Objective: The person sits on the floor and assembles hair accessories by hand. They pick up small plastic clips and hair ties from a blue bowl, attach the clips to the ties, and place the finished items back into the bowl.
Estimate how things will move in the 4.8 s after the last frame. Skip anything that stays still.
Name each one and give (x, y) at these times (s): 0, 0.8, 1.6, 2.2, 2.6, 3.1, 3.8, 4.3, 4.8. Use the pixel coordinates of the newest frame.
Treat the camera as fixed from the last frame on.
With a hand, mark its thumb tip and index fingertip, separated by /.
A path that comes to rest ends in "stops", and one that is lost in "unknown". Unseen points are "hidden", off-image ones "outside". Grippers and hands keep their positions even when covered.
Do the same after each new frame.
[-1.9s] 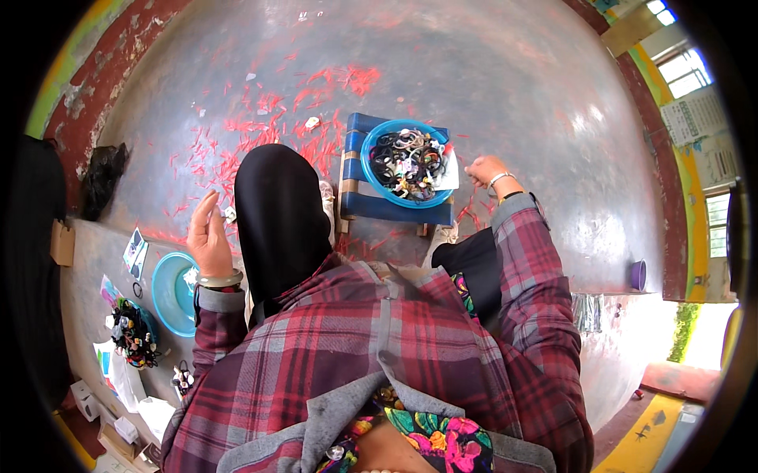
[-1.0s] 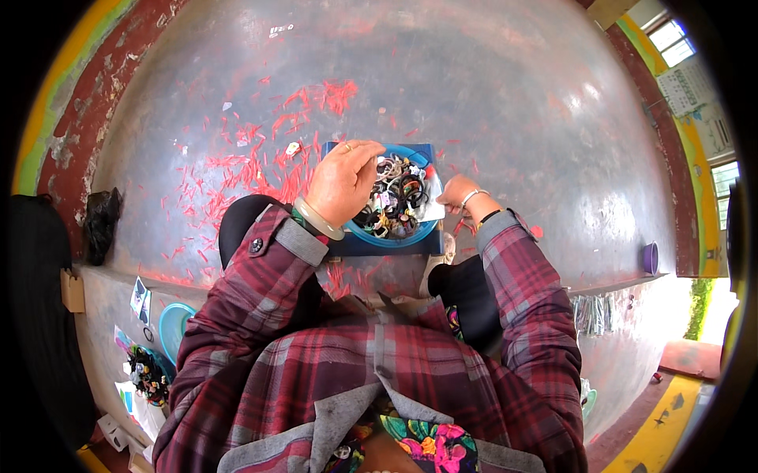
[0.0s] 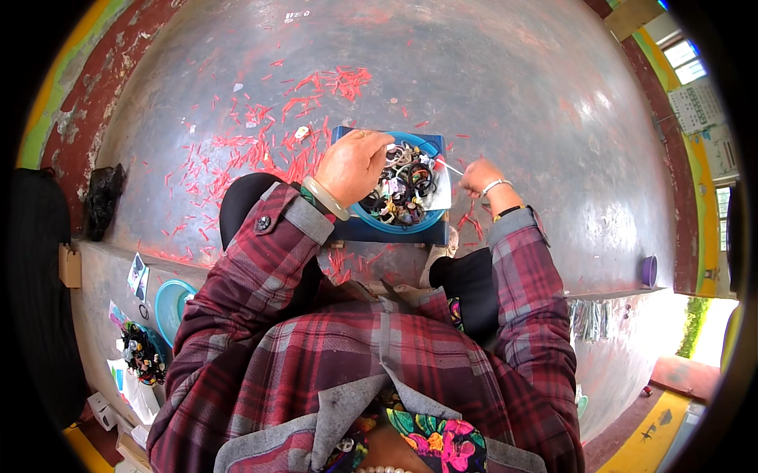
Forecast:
small clear self-seal plastic bag: (448, 175) (420, 143) (408, 126) (427, 126) (440, 123) (426, 122) (427, 131) (417, 146) (415, 143)
left hand: (383, 149)/(391, 139) (401, 145)/(406, 150) (400, 139)/(407, 137) (408, 135)/(419, 128) (423, 141)/(431, 132) (411, 137)/(417, 139) (416, 146)/(409, 147) (408, 134)/(413, 136) (411, 133)/(414, 144)
right hand: (459, 184)/(466, 188) (442, 151)/(439, 151) (429, 152)/(421, 150) (439, 148)/(434, 148) (447, 147)/(448, 150) (439, 147)/(435, 145) (430, 151)/(427, 148) (425, 161)/(425, 158) (427, 149)/(424, 150)

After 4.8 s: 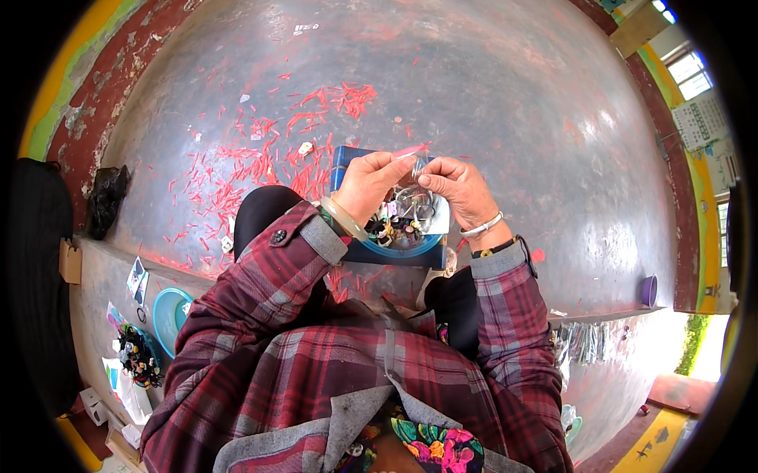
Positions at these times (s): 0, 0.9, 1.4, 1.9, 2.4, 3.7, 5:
small clear self-seal plastic bag: (413, 170) (413, 164) (421, 153) (423, 157) (423, 157) (413, 164) (433, 154)
left hand: (410, 160)/(412, 171) (412, 166)/(406, 169) (419, 176)/(416, 174) (416, 176)/(410, 182) (411, 168)/(410, 164) (411, 173)/(413, 173) (415, 174)/(410, 171)
right hand: (425, 177)/(422, 177) (425, 175)/(424, 174) (428, 171)/(436, 174) (430, 166)/(429, 166) (426, 168)/(438, 175) (425, 171)/(425, 169) (444, 159)/(442, 154)

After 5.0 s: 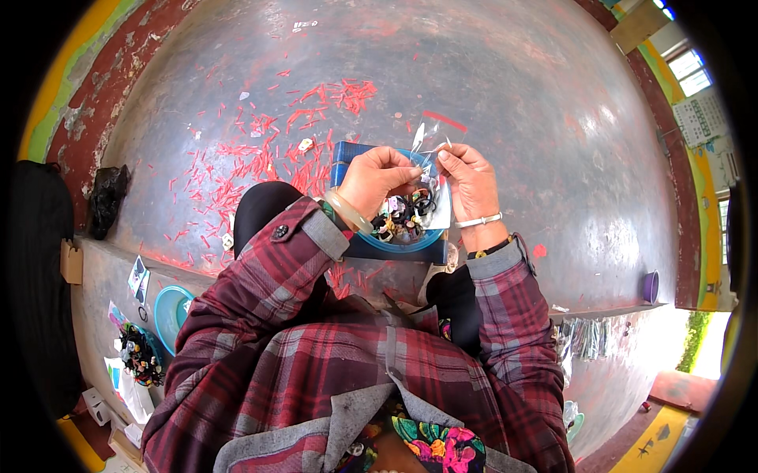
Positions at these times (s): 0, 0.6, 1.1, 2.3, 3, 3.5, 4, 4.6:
small clear self-seal plastic bag: (434, 148) (422, 152) (423, 155) (406, 157) (421, 168) (427, 172) (420, 171) (419, 169)
left hand: (415, 168)/(410, 165) (409, 159)/(412, 159) (404, 156)/(409, 158) (404, 159)/(406, 164) (412, 178)/(405, 174) (413, 175)/(411, 173) (408, 162)/(418, 164) (407, 160)/(425, 156)
right hand: (444, 153)/(443, 148) (435, 157)/(432, 152) (431, 166)/(428, 164) (422, 172)/(422, 173) (424, 177)/(425, 162) (438, 160)/(436, 159) (437, 167)/(429, 166) (451, 156)/(432, 165)

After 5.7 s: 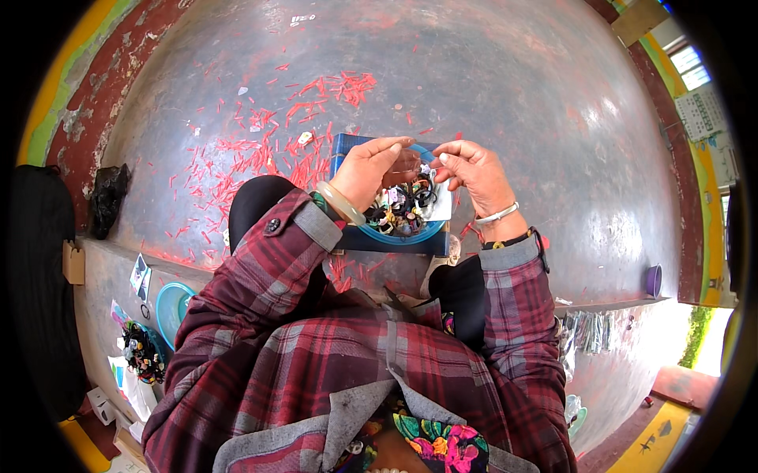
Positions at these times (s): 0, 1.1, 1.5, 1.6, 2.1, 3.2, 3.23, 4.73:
small clear self-seal plastic bag: (417, 163) (405, 104) (405, 116) (405, 116) (406, 123) (423, 151) stops
black hair tie: hidden hidden (411, 173) (411, 176) (437, 169) (431, 136) (431, 136) (422, 152)
left hand: (397, 146)/(411, 142) (395, 89)/(394, 92) (396, 107)/(396, 109) (394, 108)/(395, 108) (398, 114)/(395, 117) (411, 141)/(408, 140) (410, 142)/(408, 140) (412, 140)/(425, 140)
right hand: (444, 156)/(435, 153) (456, 141)/(449, 131) (426, 173)/(420, 169) (423, 174)/(418, 173) (446, 163)/(446, 156) (453, 141)/(452, 131) (452, 141)/(451, 132) (458, 147)/(440, 135)

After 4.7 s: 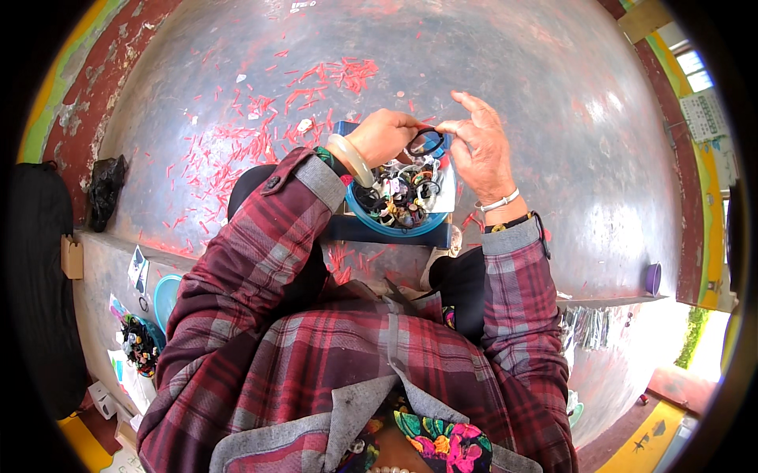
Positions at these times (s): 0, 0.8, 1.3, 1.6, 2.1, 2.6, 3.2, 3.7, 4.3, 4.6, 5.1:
small clear self-seal plastic bag: (424, 144) (422, 138) (433, 133) (435, 130) (433, 129) (421, 115) (412, 119) (418, 135) (423, 148) stops
black hair tie: (425, 142) (417, 146) (432, 144) (433, 140) (431, 141) (421, 124) (411, 131) (414, 143) (419, 154) hidden hidden
left hand: (416, 130)/(429, 130) (412, 113)/(430, 116) (416, 104)/(426, 111) (424, 123)/(430, 126) (418, 114)/(427, 123) (403, 100)/(416, 104) (396, 95)/(411, 100) (416, 115)/(430, 119) (429, 134)/(439, 134) (424, 142)/(427, 140) (420, 144)/(422, 143)
right hand: (464, 138)/(445, 126) (453, 128)/(451, 109) (451, 125)/(445, 124) (454, 120)/(452, 122) (450, 120)/(453, 124) (435, 134)/(432, 136) (427, 149)/(430, 158) (443, 128)/(445, 120) (437, 134)/(439, 125) (435, 137)/(436, 132) (434, 139)/(437, 140)

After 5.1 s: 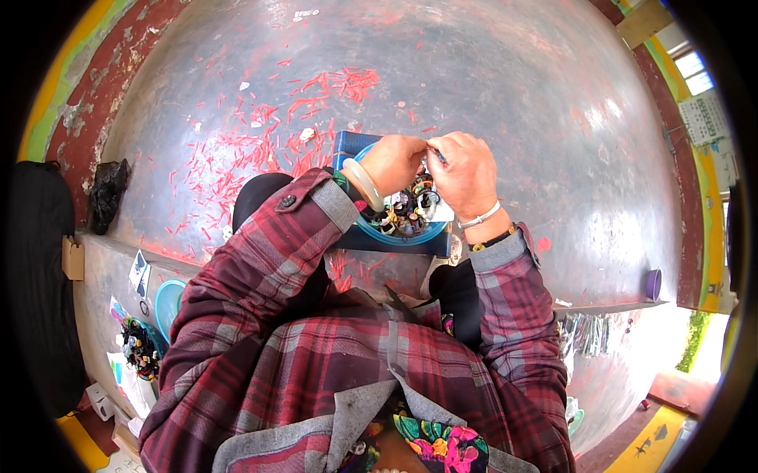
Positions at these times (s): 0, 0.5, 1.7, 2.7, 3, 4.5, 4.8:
small clear self-seal plastic bag: (424, 163) (424, 165) (426, 166) (427, 166) (427, 164) (410, 152) (410, 151)
red adhesive backing strip: hidden hidden hidden (434, 146) (434, 144) (493, 166) (492, 171)
left hand: (420, 154)/(422, 153) (421, 155)/(422, 154) (424, 155)/(428, 152) (423, 154)/(428, 149) (426, 151)/(428, 147) (410, 129)/(420, 132) (410, 129)/(419, 133)
right hand: (433, 150)/(437, 150) (433, 150)/(437, 150) (438, 148)/(440, 148) (438, 150)/(442, 149) (441, 148)/(443, 145) (499, 159)/(499, 160) (502, 165)/(503, 161)

